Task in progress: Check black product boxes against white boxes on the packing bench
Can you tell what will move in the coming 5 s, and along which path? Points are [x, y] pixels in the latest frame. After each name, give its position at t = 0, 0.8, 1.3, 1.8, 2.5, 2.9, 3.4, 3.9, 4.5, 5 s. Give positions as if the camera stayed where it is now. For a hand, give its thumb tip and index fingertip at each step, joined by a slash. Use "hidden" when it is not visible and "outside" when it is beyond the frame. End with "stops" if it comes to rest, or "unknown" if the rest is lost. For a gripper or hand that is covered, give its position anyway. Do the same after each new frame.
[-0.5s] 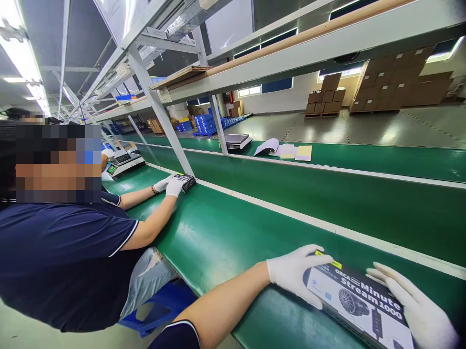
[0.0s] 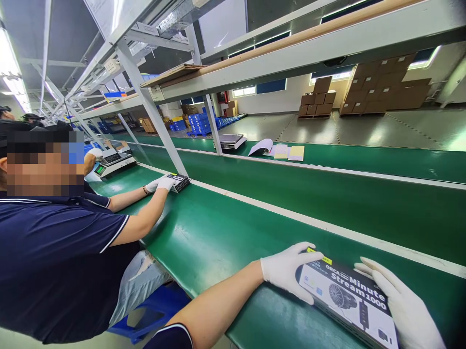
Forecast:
black and white Minute Stream 1000 box: [347, 297] [346, 298] [347, 293] [346, 297] [344, 295] [336, 291] [335, 288] [338, 289] [334, 288] [333, 287]
black and white Minute Stream 1000 box: [177, 182] [177, 182] [177, 182] [177, 182] [177, 182] [240, 225] [269, 249] [269, 250] [266, 248] [262, 245]
left hand: [314, 316]/[323, 255] [312, 314]/[324, 256] [317, 315]/[326, 256] [316, 315]/[326, 256] [309, 311]/[322, 254] [272, 235]/[273, 212] [269, 235]/[267, 221] [262, 229]/[264, 219] [261, 227]/[263, 218] [261, 224]/[262, 217]

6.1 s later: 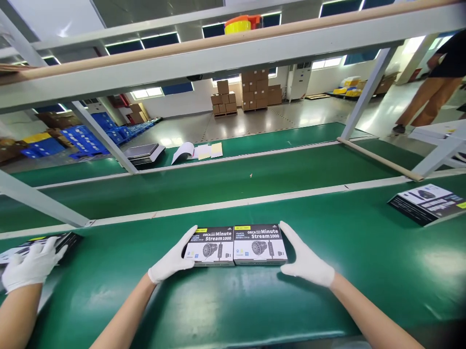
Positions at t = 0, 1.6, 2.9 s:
black and white Minute Stream 1000 box: [259, 244] [248, 229] [231, 233]
black and white Minute Stream 1000 box: [210, 246] [221, 255] [224, 257]
left hand: [195, 260]/[196, 227] [206, 225]/[215, 224] [205, 230]/[214, 224]
right hand: [285, 267]/[283, 225] [240, 229]/[258, 208] [231, 236]/[236, 233]

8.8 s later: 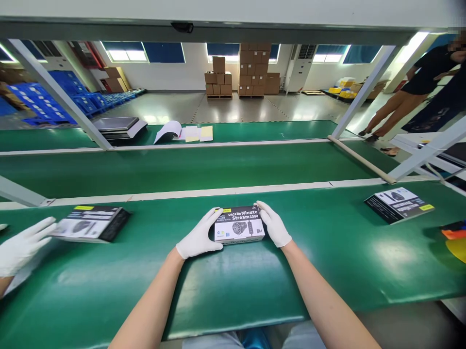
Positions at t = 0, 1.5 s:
black and white Minute Stream 1000 box: [239, 225] [253, 210]
black and white Minute Stream 1000 box: [91, 224] [199, 222]
left hand: [221, 246]/[221, 210] [180, 213]/[188, 203]
right hand: [260, 211]/[257, 202] [272, 207]/[270, 207]

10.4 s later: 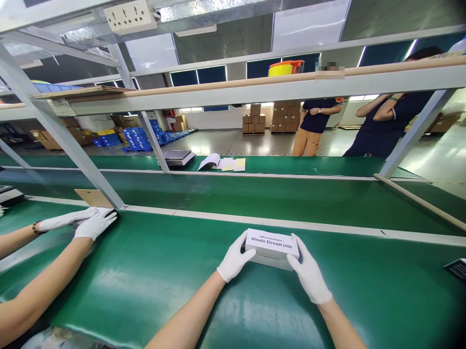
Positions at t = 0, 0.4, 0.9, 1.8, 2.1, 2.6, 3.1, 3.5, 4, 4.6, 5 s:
black and white Minute Stream 1000 box: [96, 214] [96, 214] [96, 214] [96, 214] [96, 214] [96, 214] [96, 214] [96, 214] [96, 214] [219, 264] [231, 271]
left hand: [256, 251]/[254, 229] [256, 251]/[253, 229] [256, 252]/[253, 230] [256, 251]/[254, 230] [256, 252]/[254, 229] [257, 251]/[255, 230] [256, 251]/[254, 230] [256, 252]/[254, 230] [258, 256]/[245, 232] [191, 278]/[210, 238] [211, 233]/[215, 229]
right hand: [288, 252]/[293, 235] [288, 253]/[293, 235] [298, 252]/[294, 236] [299, 250]/[293, 236] [298, 250]/[293, 236] [298, 250]/[293, 237] [297, 250]/[293, 236] [297, 251]/[293, 237] [294, 253]/[294, 236] [295, 253]/[295, 236] [290, 258]/[293, 244]

